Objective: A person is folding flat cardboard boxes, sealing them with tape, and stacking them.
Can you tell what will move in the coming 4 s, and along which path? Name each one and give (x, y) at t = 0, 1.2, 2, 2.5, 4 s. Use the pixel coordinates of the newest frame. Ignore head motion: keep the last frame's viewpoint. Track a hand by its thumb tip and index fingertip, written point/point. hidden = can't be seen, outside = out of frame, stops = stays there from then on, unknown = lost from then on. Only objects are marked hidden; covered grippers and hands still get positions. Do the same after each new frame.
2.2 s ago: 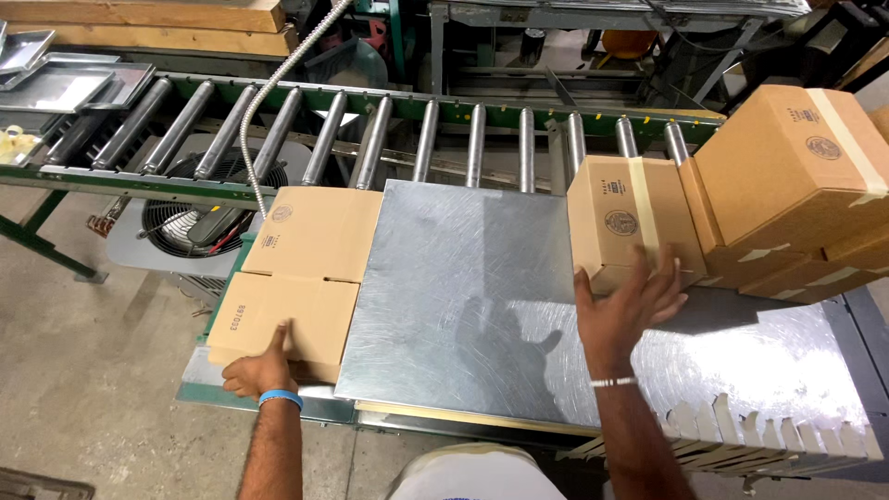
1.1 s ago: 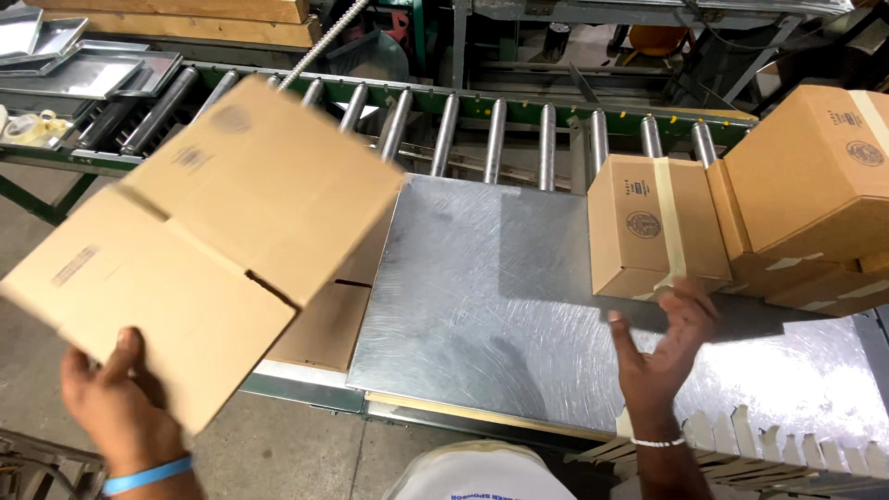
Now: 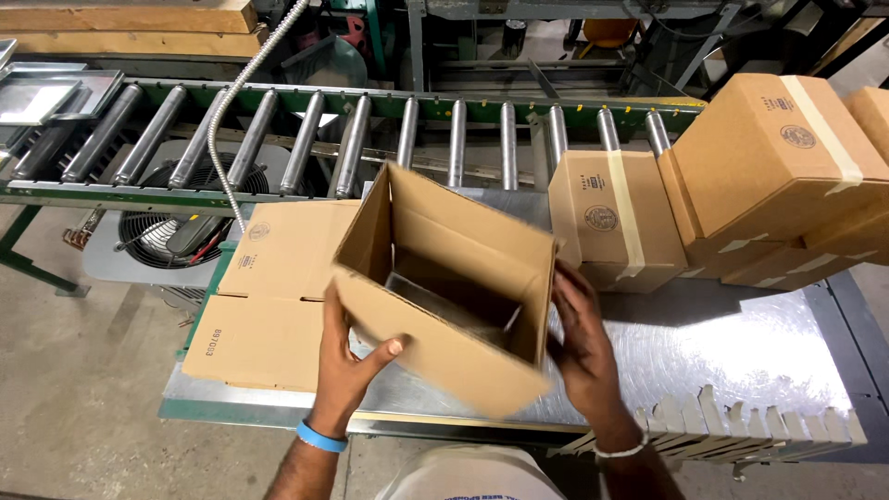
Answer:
brown cardboard box: (447, 289) (467, 292) stops
strip of masking tape: hidden hidden hidden (593, 426) (478, 349)
left hand: (401, 339)/(346, 270) (415, 301)/(408, 254) (456, 349)/(432, 268) (463, 350)/(439, 271) (459, 341)/(438, 264)
right hand: (543, 334)/(557, 277) (511, 313)/(515, 249) (653, 303)/(658, 287) (602, 394)/(598, 379) (515, 301)/(511, 289)

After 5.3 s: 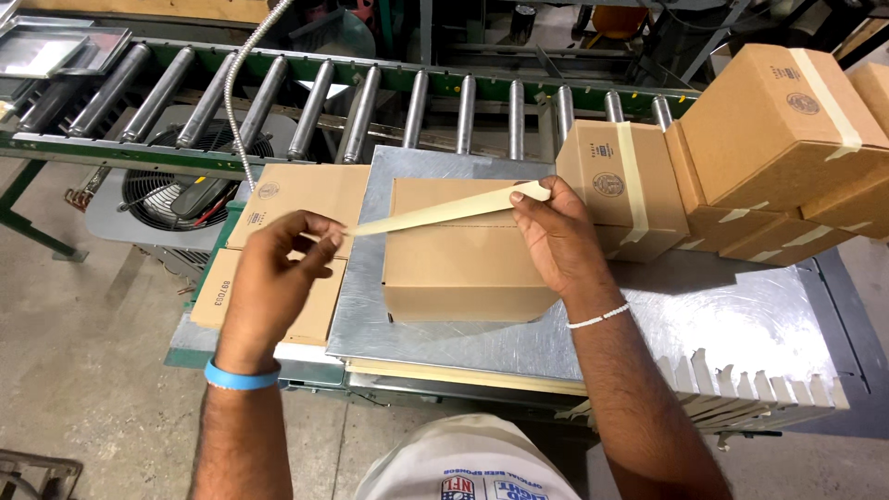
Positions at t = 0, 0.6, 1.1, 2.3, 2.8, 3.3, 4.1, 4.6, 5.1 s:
strip of masking tape: (444, 211) (459, 213) (473, 216) (487, 215) (494, 217) (497, 203) (484, 222) (483, 225) (470, 228)
left hand: (340, 238)/(341, 234) (366, 219)/(367, 218) (384, 217)/(385, 216) (439, 252)/(426, 200) (431, 251)/(416, 201) (430, 251)/(419, 202) (431, 253)/(422, 212) (433, 254)/(424, 209) (523, 268)/(530, 211)
right hand: (513, 192)/(541, 190) (558, 196)/(568, 199) (570, 201)/(576, 201) (570, 199)/(580, 197) (599, 212)/(600, 222) (606, 180)/(608, 194) (576, 219)/(583, 228) (575, 230)/(581, 239) (551, 232)/(553, 237)

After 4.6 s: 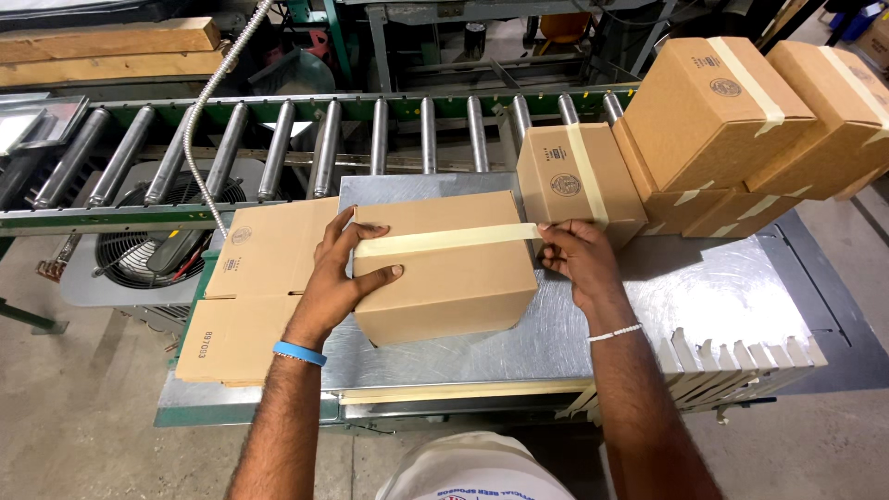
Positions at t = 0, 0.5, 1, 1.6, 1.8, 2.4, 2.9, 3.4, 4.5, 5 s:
brown cardboard box: (444, 264) (438, 267) (436, 265) (440, 262) (442, 262) (438, 260) (462, 293) (471, 295) (462, 295) (459, 299)
strip of masking tape: (447, 237) (435, 243) (431, 241) (442, 239) (442, 239) (440, 304) hidden hidden hidden hidden
left hand: (402, 273)/(388, 231) (489, 274)/(487, 218) (515, 274)/(477, 228) (406, 268)/(368, 233) (406, 272)/(370, 233) (346, 323)/(342, 282) (387, 323)/(359, 279) (410, 320)/(373, 277) (429, 307)/(374, 254) (471, 347)/(433, 283)
right hand: (539, 230)/(546, 237) (517, 235)/(520, 240) (517, 234)/(521, 242) (514, 241)/(503, 246) (515, 265)/(504, 274) (590, 266)/(550, 268) (581, 326)/(567, 284) (545, 315)/(563, 280) (497, 306)/(541, 205) (508, 303)/(496, 271)

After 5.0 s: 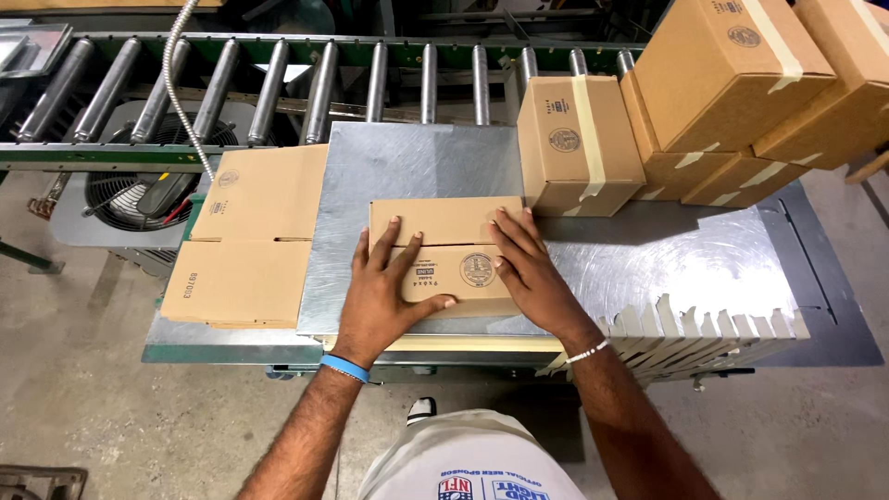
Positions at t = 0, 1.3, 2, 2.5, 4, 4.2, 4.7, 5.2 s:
strip of masking tape: hidden (576, 383) (551, 386) (476, 279) (417, 225) (428, 228) (436, 232) (437, 230)
left hand: (454, 303)/(420, 236) (445, 299)/(413, 230) (442, 300)/(413, 230) (444, 300)/(413, 233) (343, 242)/(343, 238) (360, 245)/(360, 244) (372, 247)/(372, 246) (383, 240)/(361, 217)
right hand: (495, 262)/(486, 229) (593, 388)/(587, 393) (550, 364)/(554, 365) (491, 232)/(500, 216) (507, 221)/(522, 216) (516, 223)/(529, 216) stops

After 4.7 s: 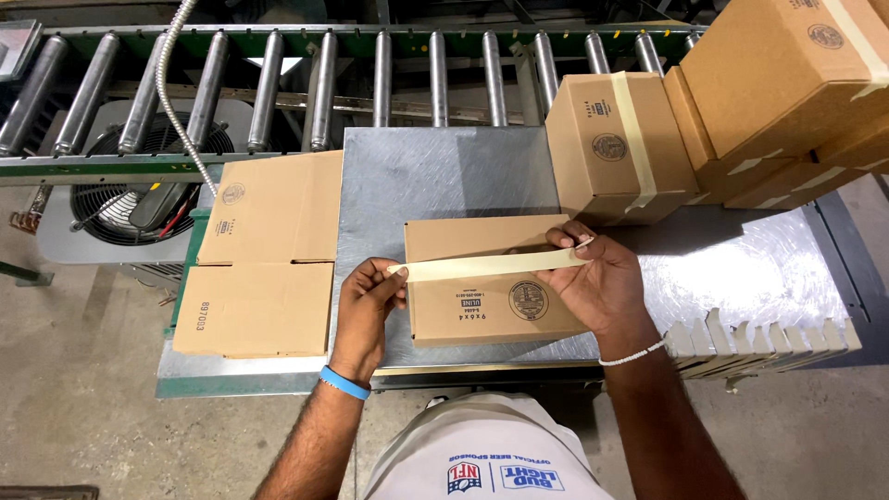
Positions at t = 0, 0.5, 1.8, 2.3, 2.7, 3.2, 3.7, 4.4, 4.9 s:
brown cardboard box: (495, 278) (495, 278) (493, 286) (493, 286) (490, 286) (488, 285) (494, 284) (494, 290) (489, 259)
strip of masking tape: (489, 264) (495, 266) (502, 276) (497, 277) (499, 277) (486, 277) (496, 277) (497, 279) (498, 245)
left hand: (407, 272)/(406, 270) (425, 271)/(395, 241) (455, 302)/(431, 237) (455, 302)/(431, 237) (491, 302)/(497, 259) (560, 325)/(522, 261) (454, 311)/(419, 257) (442, 309)/(416, 245) (428, 269)/(395, 247)
right hand: (578, 258)/(590, 243) (581, 254)/(590, 237) (596, 273)/(600, 283) (582, 276)/(583, 288) (574, 280)/(569, 286) (579, 279)/(580, 285) (568, 279)/(553, 294) (588, 384)/(570, 249) (550, 374)/(581, 261)

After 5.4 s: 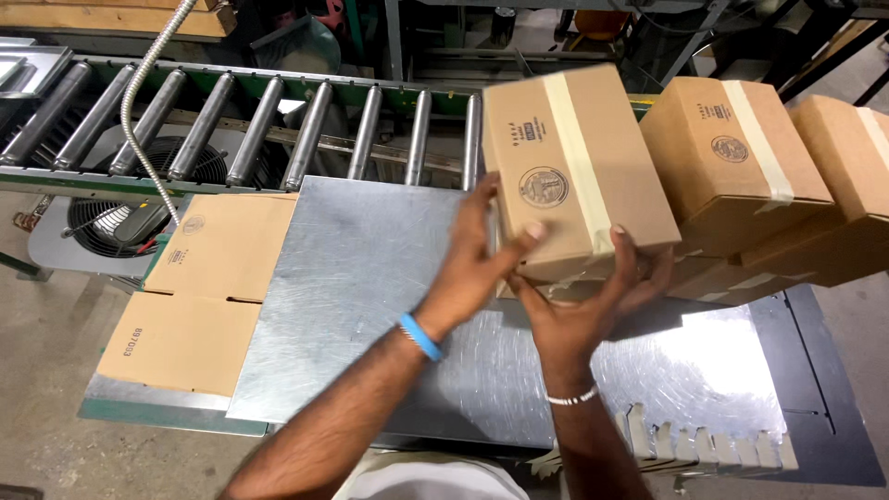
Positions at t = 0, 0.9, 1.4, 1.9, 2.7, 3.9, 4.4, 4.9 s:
brown cardboard box: (576, 174) (595, 189) stops
brown cardboard box: (201, 294) (201, 294) (223, 296) (214, 292) (265, 390) (370, 307) (345, 310) (343, 316)
strip of masking tape: (578, 160) (596, 173) stops
left hand: (540, 232)/(496, 173) (295, 282)/(277, 261) (195, 353)/(111, 359) (108, 335)/(93, 339) (130, 336)/(149, 329) (228, 412)/(243, 309) (185, 376)/(239, 306) (142, 390)/(233, 331)
right hand: (507, 270)/(621, 232) (420, 332)/(482, 310) (350, 338)/(380, 319) (357, 337)/(383, 317) (400, 364)/(388, 336) (469, 359)/(492, 312) (454, 340)/(515, 275) (436, 288)/(520, 239)

